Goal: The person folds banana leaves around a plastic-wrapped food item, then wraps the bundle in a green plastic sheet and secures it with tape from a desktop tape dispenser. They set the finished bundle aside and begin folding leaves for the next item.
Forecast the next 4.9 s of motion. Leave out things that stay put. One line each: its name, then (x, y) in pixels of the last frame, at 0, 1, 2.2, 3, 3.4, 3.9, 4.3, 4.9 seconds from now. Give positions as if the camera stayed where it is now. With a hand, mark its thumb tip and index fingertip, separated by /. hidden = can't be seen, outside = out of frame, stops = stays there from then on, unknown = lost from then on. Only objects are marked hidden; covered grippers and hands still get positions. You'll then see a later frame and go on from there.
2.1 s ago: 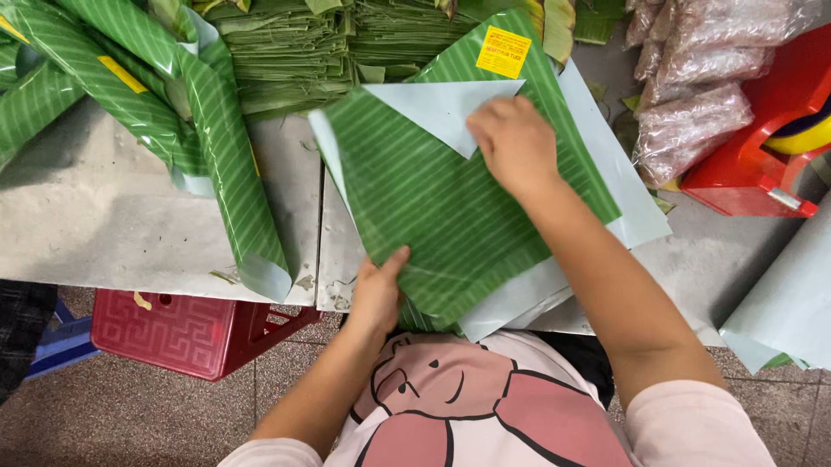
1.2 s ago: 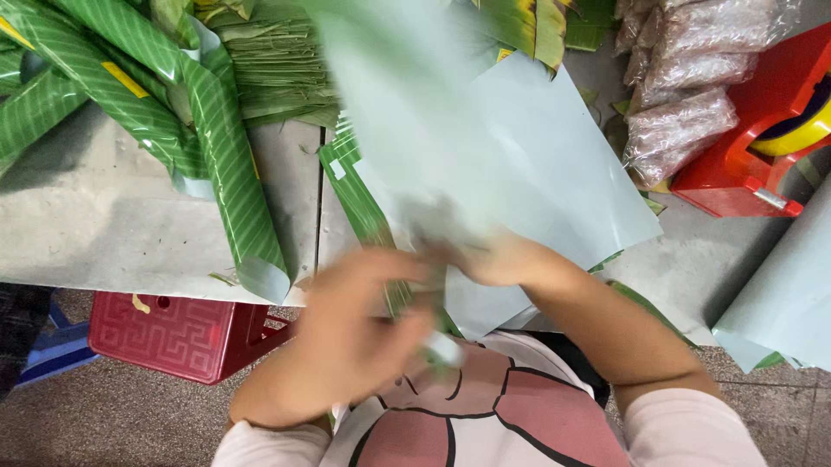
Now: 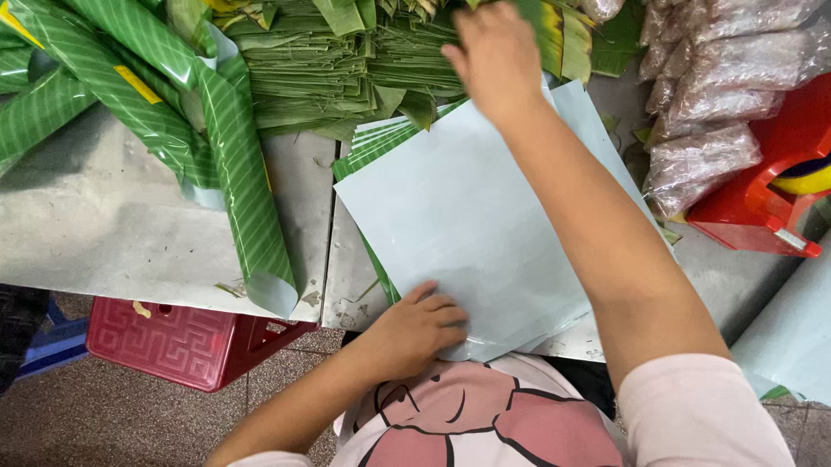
green striped plastic sheet: (467, 221) (476, 214) (484, 203) (484, 203) (483, 206) (482, 205) (484, 199) (484, 208)
banana leaf pieces: hidden (457, 48) (495, 240) (482, 240) (490, 205) (488, 198) (500, 180) (495, 169)
plastic-wrapped food roll: (704, 152) (704, 152) (674, 149) (475, 274) hidden hidden hidden hidden
left hand: (434, 364)/(452, 342) (468, 323)/(455, 313) (469, 331)/(496, 318) (466, 327)/(486, 316) (491, 239)/(476, 227) (476, 259)/(480, 233) (486, 238)/(486, 204) (473, 223)/(474, 186)
right hand: (448, 54)/(459, 20) (545, 47)/(525, 33) (672, 185)/(699, 150) (488, 291)/(474, 248) (488, 278)/(501, 232) (487, 274)/(497, 235) (492, 268)/(507, 224) (493, 227)/(505, 185)

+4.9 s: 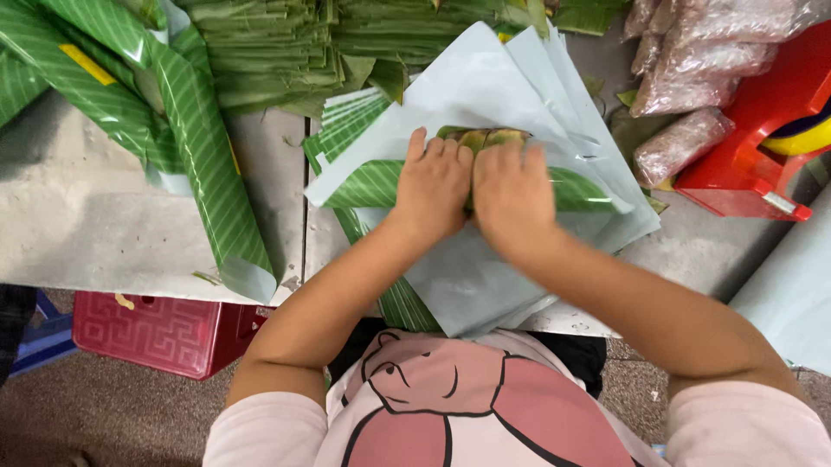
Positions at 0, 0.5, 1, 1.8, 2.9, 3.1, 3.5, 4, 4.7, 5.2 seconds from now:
green striped plastic sheet: (470, 184) (478, 160) (480, 139) (450, 189) (474, 205) (472, 203) (439, 244) (113, 96) (134, 83) (134, 83)
green striped plastic sheet: (487, 266) (487, 266) (487, 266) (487, 266) (487, 266) (487, 266) (487, 266) (467, 187) (461, 205) (460, 196)
left hand: (460, 200)/(459, 161) (456, 176)/(469, 138) (476, 130)/(496, 106) (453, 240)/(467, 197) (463, 260)/(461, 186) (473, 269)/(464, 194) (410, 245)/(452, 255) (318, 184)/(322, 157) (441, 301)/(459, 284) (449, 300)/(455, 287)
right hand: (480, 204)/(490, 159) (493, 198)/(499, 152) (495, 172)/(514, 152) (807, 163)/(788, 172) (549, 271)/(544, 266) (482, 253)/(503, 256) (472, 270)/(475, 250) (506, 235)/(526, 172) (418, 33)/outside (420, 5)/(434, 5)

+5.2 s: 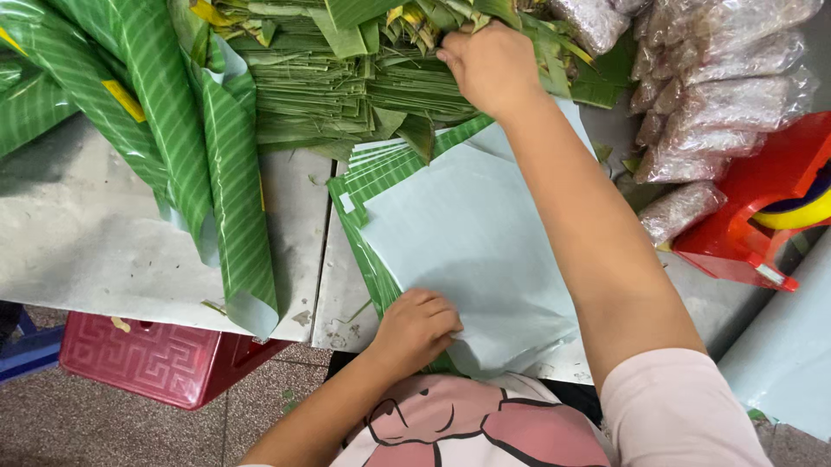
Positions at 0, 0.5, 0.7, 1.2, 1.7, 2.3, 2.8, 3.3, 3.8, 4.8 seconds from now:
green striped plastic sheet: (480, 246) (482, 248) (497, 243) (497, 243) (497, 243) (497, 243) (499, 250) (496, 250) (500, 237) (496, 251)
banana leaf pieces: hidden (438, 76) (490, 279) (482, 278) (472, 271) (479, 263) (486, 239) (483, 226) (489, 210) hidden
plastic-wrapped food roll: (679, 211) (679, 211) (679, 211) (679, 211) (670, 207) (506, 301) hidden hidden hidden hidden
left hand: (449, 337)/(456, 324) (444, 324)/(465, 307) (440, 323)/(450, 298) (424, 318)/(452, 280) (443, 331)/(473, 311) (444, 344)/(475, 328) (477, 282)/(470, 260) (477, 296)/(479, 264) (482, 278)/(487, 238) (481, 257)/(483, 238)
right hand: (438, 58)/(451, 59) (511, 105)/(493, 81) (530, 269)/(499, 258) (519, 306)/(484, 288) (643, 227)/(640, 199) (494, 314)/(508, 268) (495, 300)/(506, 259) (485, 281)/(488, 264) (486, 293)/(504, 253) (504, 286)/(508, 250)

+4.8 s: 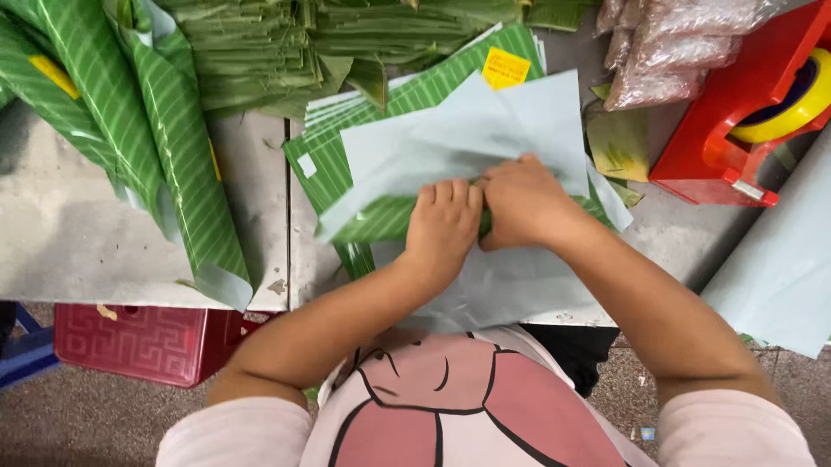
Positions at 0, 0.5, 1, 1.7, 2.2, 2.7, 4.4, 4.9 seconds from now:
green striped plastic sheet: (467, 201) (475, 185) (522, 298) (431, 187) (421, 192) (480, 218) (138, 150) (138, 150)
green striped plastic sheet: (506, 272) (506, 272) (506, 272) (506, 272) (506, 272) (506, 272) (455, 198) (469, 173)
banana leaf pieces: hidden hidden hidden hidden hidden hidden (396, 6) (465, 228)
left hand: (465, 214)/(465, 194) (469, 187)/(474, 159) (476, 240)/(491, 221) (433, 238)/(438, 194) (435, 243)/(423, 183) (469, 290)/(461, 207) (425, 291)/(440, 278) (414, 285)/(440, 255)
right hand: (490, 241)/(492, 205) (482, 204)/(495, 163) (505, 242)/(498, 262) (796, 161)/(778, 168) (704, 227)/(697, 229) (479, 276)/(491, 276) outside (509, 258)/(472, 247)

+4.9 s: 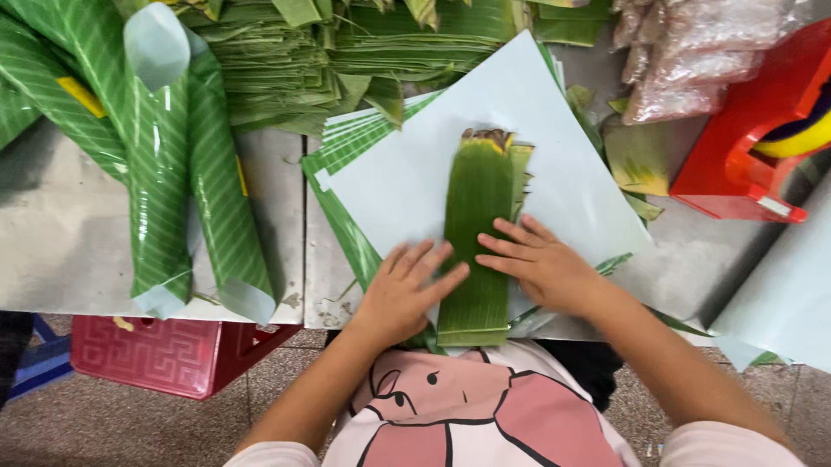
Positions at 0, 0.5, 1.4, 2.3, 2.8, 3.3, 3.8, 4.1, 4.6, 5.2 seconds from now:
green striped plastic sheet: (487, 188) (487, 188) (478, 196) (479, 183) (476, 176) (489, 183) (523, 235) (565, 271) (474, 188) (476, 195)
banana leaf pieces: (478, 240) (474, 229) (480, 194) (489, 166) (485, 157) hidden hidden hidden hidden hidden
plastic-wrapped food roll: hidden (740, 8) (505, 248) hidden hidden hidden hidden hidden hidden hidden
left hand: (426, 297)/(453, 267) (451, 334)/(484, 296) (484, 243)/(478, 231) (487, 224)/(484, 195) (489, 198)/(485, 175) (480, 181)/(487, 150) (491, 197)/(511, 171) (478, 275)/(481, 199) (455, 259)/(457, 202) (455, 260)/(440, 192)
right hand: (523, 270)/(485, 259) (733, 62)/(755, 4) (499, 273)/(507, 232) (490, 257)/(505, 212) (494, 236)/(511, 198) (503, 202)/(512, 163) (512, 203)/(517, 222) (632, 153)/(630, 165) (791, 171)/(775, 179) (651, 255)/(648, 253)

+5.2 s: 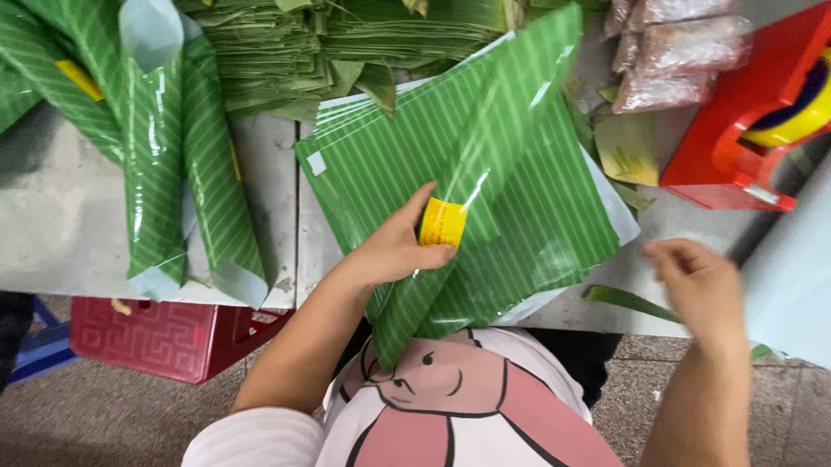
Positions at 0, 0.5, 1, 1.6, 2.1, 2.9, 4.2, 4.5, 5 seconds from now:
green striped plastic sheet: (470, 188) (471, 226) (142, 124) (181, 162) stops
stack of green striped plastic sheets: (457, 188) (457, 188) (457, 188) (457, 188) (455, 184) (461, 188) (502, 183) (510, 188) (568, 215)
left hand: (448, 253)/(436, 185) (441, 262)/(468, 247) (210, 182)/(112, 134) (294, 201)/(270, 193) (440, 331)/(440, 296) (372, 222)/(360, 200) (459, 289)/(467, 249) (452, 288)/(464, 277) (366, 196)/(421, 173)
right hand: (647, 252)/(644, 250) (464, 278)/(470, 269) (442, 294)/(450, 255) (453, 277)/(461, 268) (485, 254)/(483, 242) (471, 237)/(486, 195) (459, 263)/(471, 224) (483, 218)/(486, 202) (692, 306)/(675, 271)

